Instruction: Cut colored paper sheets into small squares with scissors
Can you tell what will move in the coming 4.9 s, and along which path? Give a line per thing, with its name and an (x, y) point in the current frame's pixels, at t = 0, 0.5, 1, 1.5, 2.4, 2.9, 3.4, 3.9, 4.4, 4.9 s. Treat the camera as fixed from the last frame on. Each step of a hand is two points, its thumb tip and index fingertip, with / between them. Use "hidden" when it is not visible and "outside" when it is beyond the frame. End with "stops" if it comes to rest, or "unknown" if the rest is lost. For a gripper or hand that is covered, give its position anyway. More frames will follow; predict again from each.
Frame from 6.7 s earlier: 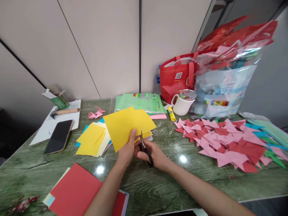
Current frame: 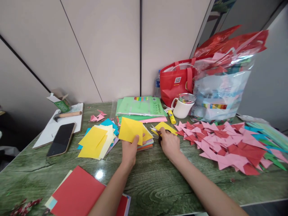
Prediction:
black-handled scissors: (158, 135) (153, 147) (150, 143) (147, 143) (170, 132) (169, 132) (169, 133) (168, 133) (169, 133) (165, 132)
yellow paper sheet: (131, 131) (136, 132) (101, 130) (87, 143) stops
yellow paper offcut: (166, 128) (146, 131) hidden hidden hidden hidden hidden hidden hidden hidden
yellow paper sheet: (147, 134) (147, 134) (147, 134) (147, 134) (146, 126) (147, 127) (147, 127) (146, 127) (146, 126) (146, 129)
left hand: (140, 134)/(135, 128) (148, 139)/(145, 130) (97, 130)/(100, 125) (115, 129)/(115, 128) (138, 134)/(131, 127) (137, 134)/(135, 130) (139, 134)/(135, 125) (140, 136)/(135, 122) (138, 135)/(139, 133) (138, 133)/(140, 126)
right hand: (163, 136)/(161, 133) (148, 146)/(149, 145) (146, 143)/(145, 139) (145, 143)/(143, 141) (161, 129)/(165, 128) (162, 129)/(167, 128) (161, 129)/(166, 128) (160, 129)/(165, 129) (163, 129)/(165, 128) (155, 132)/(156, 130)

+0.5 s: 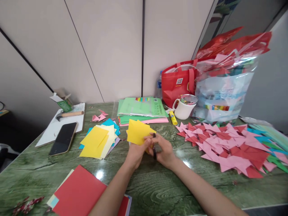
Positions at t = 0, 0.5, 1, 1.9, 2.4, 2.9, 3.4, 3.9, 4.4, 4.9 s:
black-handled scissors: (154, 148) (152, 144) (148, 144) (171, 133) (171, 133) (171, 134) (170, 134) (171, 135) (166, 133) (173, 129)
yellow paper sheet: (138, 133) (103, 130) (89, 143) stops
yellow paper sheet: (138, 135) (138, 135) (138, 135) (148, 127) (149, 128) (149, 128) (148, 128) (148, 126) (148, 130) (144, 127)
left hand: (149, 139)/(146, 131) (99, 130)/(103, 125) (117, 130)/(117, 129) (139, 134)/(133, 128) (139, 134)/(136, 130) (140, 135)/(136, 125) (142, 136)/(137, 123) (140, 136)/(141, 134) (140, 134)/(142, 127) (124, 126)/(126, 124)
right hand: (150, 146)/(150, 146) (148, 144)/(147, 140) (147, 144)/(145, 142) (163, 130)/(167, 129) (163, 130)/(168, 129) (163, 130)/(168, 129) (162, 130)/(167, 130) (164, 130)/(167, 130) (157, 133)/(158, 130) (165, 127)/(170, 125)

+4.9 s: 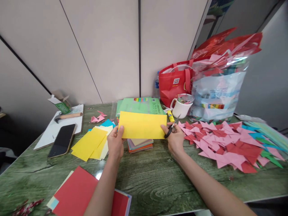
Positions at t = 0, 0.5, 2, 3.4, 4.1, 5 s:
black-handled scissors: (171, 128) (170, 128) (147, 149) stops
yellow paper sheet: (143, 126) (139, 124) (135, 124) (136, 125) stops
left hand: (123, 126)/(125, 124) (137, 130)/(135, 124) (136, 132)/(138, 130) (137, 132)/(140, 130) (138, 132)/(139, 127) (137, 133)/(135, 129)
right hand: (164, 126)/(168, 124) (162, 126)/(166, 123) (144, 156)/(141, 148) (140, 154)/(141, 150) (139, 153)/(141, 151) (140, 153)/(141, 148)

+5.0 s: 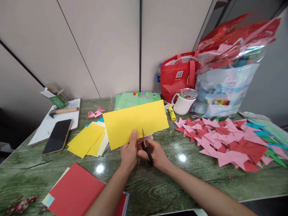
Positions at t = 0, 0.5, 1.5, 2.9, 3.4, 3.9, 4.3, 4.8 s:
black-handled scissors: (146, 147) (147, 147) (147, 147) (147, 146) (148, 146) (144, 151) (168, 133) (165, 135)
yellow paper sheet: (136, 123) (137, 123) (137, 124) (140, 125) (139, 129) (137, 134) (136, 137) (140, 135)
left hand: (136, 131)/(133, 125) (136, 132)/(135, 126) (137, 132)/(138, 129) (138, 133)/(139, 130) unknown
right hand: (138, 153)/(139, 147) (138, 154)/(140, 148) (137, 153)/(140, 149) (137, 151)/(141, 148) (137, 150)/(141, 149) (137, 157)/(139, 151) (160, 128)/(164, 125) (156, 129)/(159, 126)

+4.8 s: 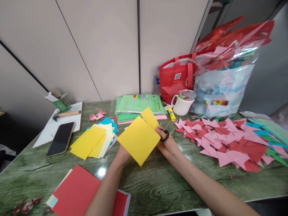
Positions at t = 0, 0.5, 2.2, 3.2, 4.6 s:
black-handled scissors: (164, 136) (162, 135) (144, 149) (144, 149) (146, 147)
yellow paper sheet: (140, 136) (132, 124) (130, 127) (130, 126) (136, 128)
left hand: (141, 138)/(143, 134) (137, 129)/(133, 123) (134, 133)/(133, 129) (135, 131)/(137, 129) (133, 132)/(131, 128)
right hand: (156, 130)/(158, 127) (152, 134)/(157, 130) (138, 158)/(137, 149) (136, 156)/(140, 151) (138, 154)/(138, 148)

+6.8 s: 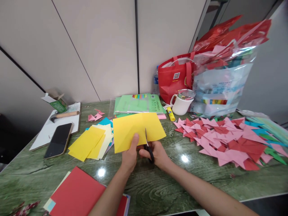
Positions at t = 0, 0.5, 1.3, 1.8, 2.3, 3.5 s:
right hand: (138, 153)/(139, 148) (139, 152)/(140, 149) (138, 151)/(142, 151) (139, 150)/(143, 153) (139, 150)/(146, 154) (139, 148)/(143, 155)

